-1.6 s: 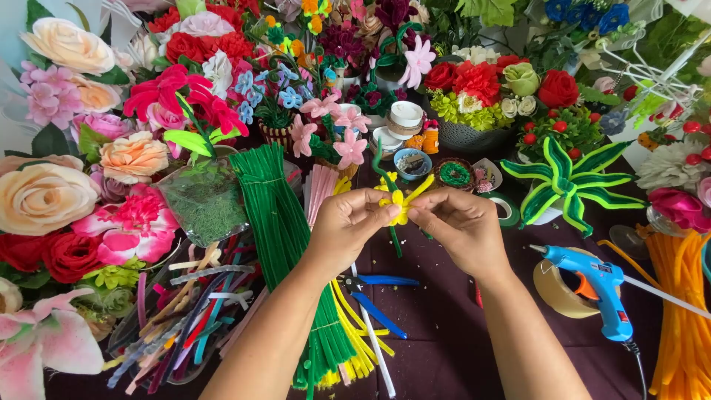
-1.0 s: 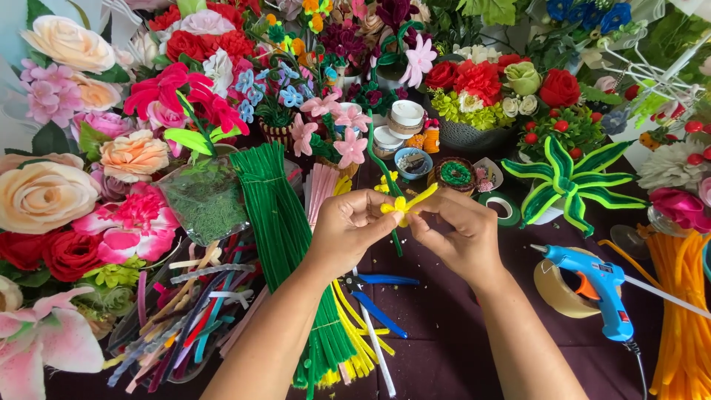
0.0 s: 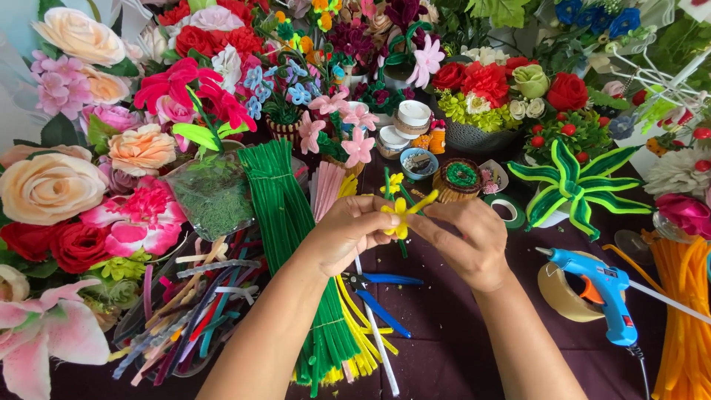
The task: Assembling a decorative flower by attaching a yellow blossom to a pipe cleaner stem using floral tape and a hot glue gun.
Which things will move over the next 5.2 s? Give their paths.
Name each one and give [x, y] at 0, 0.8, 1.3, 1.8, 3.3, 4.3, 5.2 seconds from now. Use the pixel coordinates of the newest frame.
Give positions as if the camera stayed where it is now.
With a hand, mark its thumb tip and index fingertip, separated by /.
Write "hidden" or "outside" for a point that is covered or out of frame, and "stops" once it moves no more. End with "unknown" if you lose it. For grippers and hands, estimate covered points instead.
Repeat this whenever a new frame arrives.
left hand: [398, 220]/[400, 214] [398, 224]/[403, 218] [407, 222]/[404, 211] [400, 211]/[397, 201] [399, 210]/[402, 199] [404, 213]/[409, 205] [405, 211]/[406, 208]
right hand: [418, 223]/[410, 222] [421, 229]/[412, 228] [414, 214]/[414, 223] [416, 206]/[411, 211] [426, 214]/[414, 212] [402, 218]/[409, 204] [412, 209]/[409, 206]

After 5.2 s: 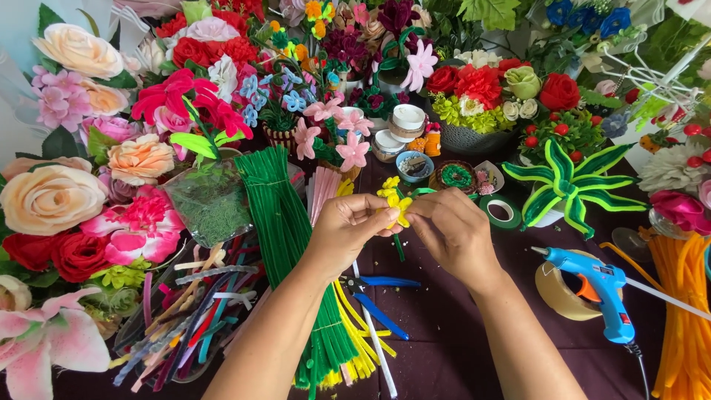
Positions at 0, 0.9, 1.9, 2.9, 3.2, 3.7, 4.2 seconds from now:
right hand: [406, 211]/[403, 208] [417, 226]/[404, 227] [410, 214]/[408, 215] [403, 212]/[404, 215] [408, 211]/[402, 219] [409, 209]/[407, 214] [399, 211]/[401, 214]

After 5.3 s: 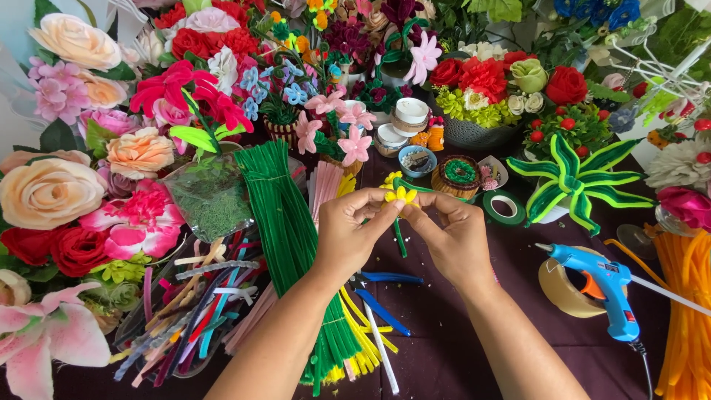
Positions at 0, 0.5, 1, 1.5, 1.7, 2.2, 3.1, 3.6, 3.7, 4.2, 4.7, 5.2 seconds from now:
left hand: [403, 201]/[403, 196] [401, 201]/[401, 196] [400, 204]/[400, 201] [395, 194]/[398, 188] [396, 199]/[394, 191] [397, 203]/[398, 193] [403, 205]/[399, 183] [406, 214]/[405, 202] [403, 212]/[403, 201] [404, 215]/[403, 205] [405, 210]/[404, 200] [403, 215]/[401, 204]
right hand: [395, 208]/[398, 206] [397, 208]/[399, 206] [406, 213]/[407, 209] [399, 206]/[400, 203] [407, 205]/[411, 205] [408, 204]/[405, 212] [412, 194]/[409, 206] stops

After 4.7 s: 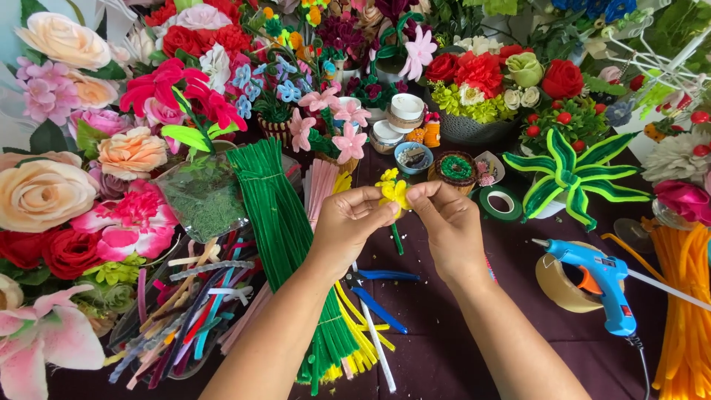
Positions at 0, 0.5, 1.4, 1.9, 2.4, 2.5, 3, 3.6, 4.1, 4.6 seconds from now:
left hand: [400, 207]/[399, 197] [397, 212]/[396, 201] [387, 196]/[388, 188] [393, 195]/[392, 190] [395, 199]/[393, 192] [390, 200]/[389, 193] [390, 199]/[391, 189] [398, 212]/[400, 200] stops
right hand: [411, 191]/[407, 197] [405, 193]/[404, 200] [401, 196]/[396, 207] [391, 198]/[391, 208] [393, 201]/[392, 208] [396, 201]/[395, 211] [400, 203]/[396, 215] [398, 199]/[403, 199] [407, 193]/[403, 202] [404, 195]/[404, 198]

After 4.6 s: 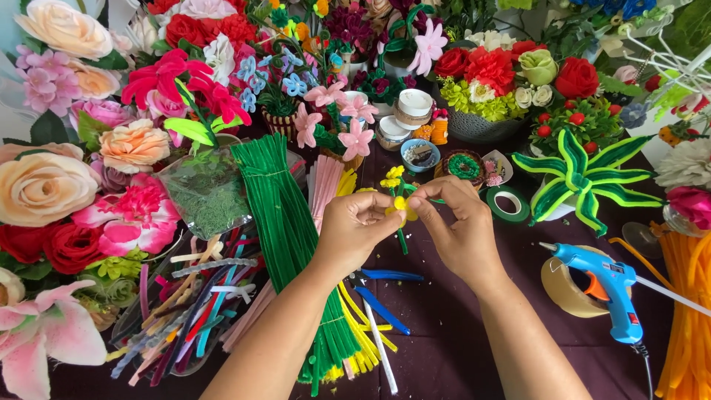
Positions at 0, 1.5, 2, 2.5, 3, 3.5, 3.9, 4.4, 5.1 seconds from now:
yellow pipe cleaner blossom with long green stem: [400, 207] [401, 202] [401, 212] [402, 201] [401, 206] [396, 196] [396, 196] [393, 189] [398, 203]
left hand: [405, 215]/[403, 203] [405, 211]/[404, 198] [405, 216]/[398, 208] [410, 211]/[407, 198] [403, 217]/[404, 202] [396, 205]/[396, 193] [397, 206]/[394, 194] [392, 197]/[390, 186] [402, 214]/[402, 199]
right hand: [412, 197]/[412, 199] [410, 201]/[406, 207] [409, 209]/[409, 218] [415, 200]/[411, 207] [414, 200]/[409, 206] [413, 196]/[409, 197] [411, 203]/[406, 210] [398, 201]/[398, 206] [415, 203]/[411, 208]

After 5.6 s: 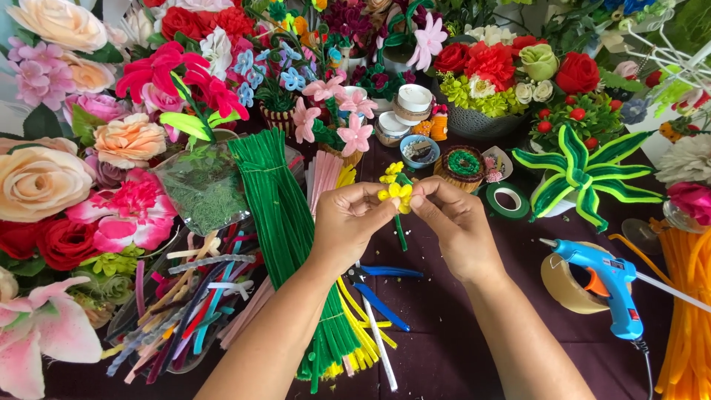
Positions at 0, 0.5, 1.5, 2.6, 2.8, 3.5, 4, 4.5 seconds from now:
yellow pipe cleaner blossom with long green stem: [397, 196] [395, 197] [393, 214] [399, 205] [398, 196] [399, 203] [397, 197] [398, 197]
left hand: [404, 203]/[400, 191] [405, 205]/[398, 188] [402, 217]/[397, 208] [405, 214]/[401, 198] [407, 210]/[405, 191] [400, 206]/[404, 200] [406, 208]/[401, 193] [403, 204]/[402, 195]

